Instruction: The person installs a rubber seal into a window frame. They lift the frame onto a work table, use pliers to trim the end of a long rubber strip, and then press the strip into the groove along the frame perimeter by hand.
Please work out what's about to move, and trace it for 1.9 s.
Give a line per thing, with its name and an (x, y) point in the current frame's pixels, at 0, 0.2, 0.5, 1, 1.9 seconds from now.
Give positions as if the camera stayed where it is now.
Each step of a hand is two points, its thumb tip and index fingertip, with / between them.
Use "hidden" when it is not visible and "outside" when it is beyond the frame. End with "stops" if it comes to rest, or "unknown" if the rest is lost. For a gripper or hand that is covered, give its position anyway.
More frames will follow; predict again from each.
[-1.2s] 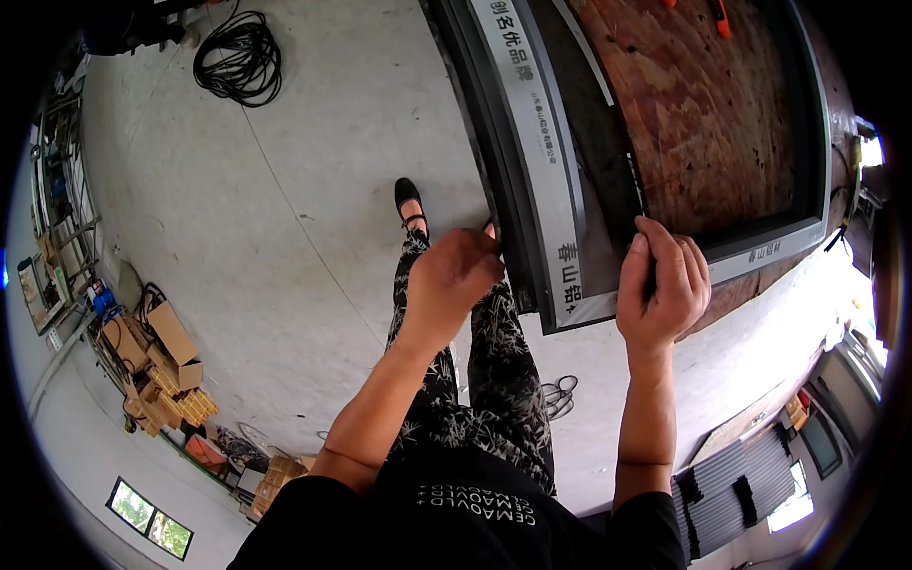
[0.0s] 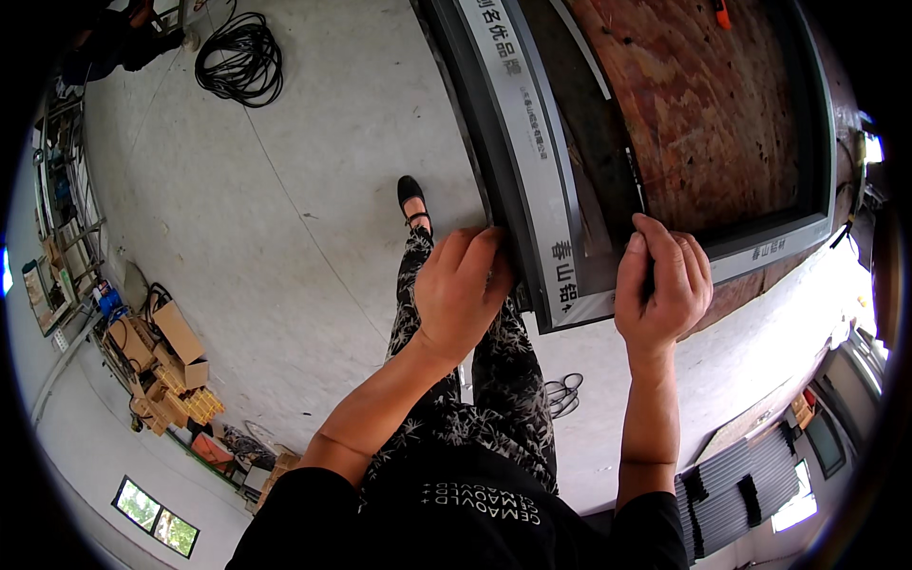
left hand: (497, 257)/(499, 233) (493, 255)/(496, 232) (485, 273)/(493, 258) (485, 251)/(489, 249) (493, 217)/(501, 225)

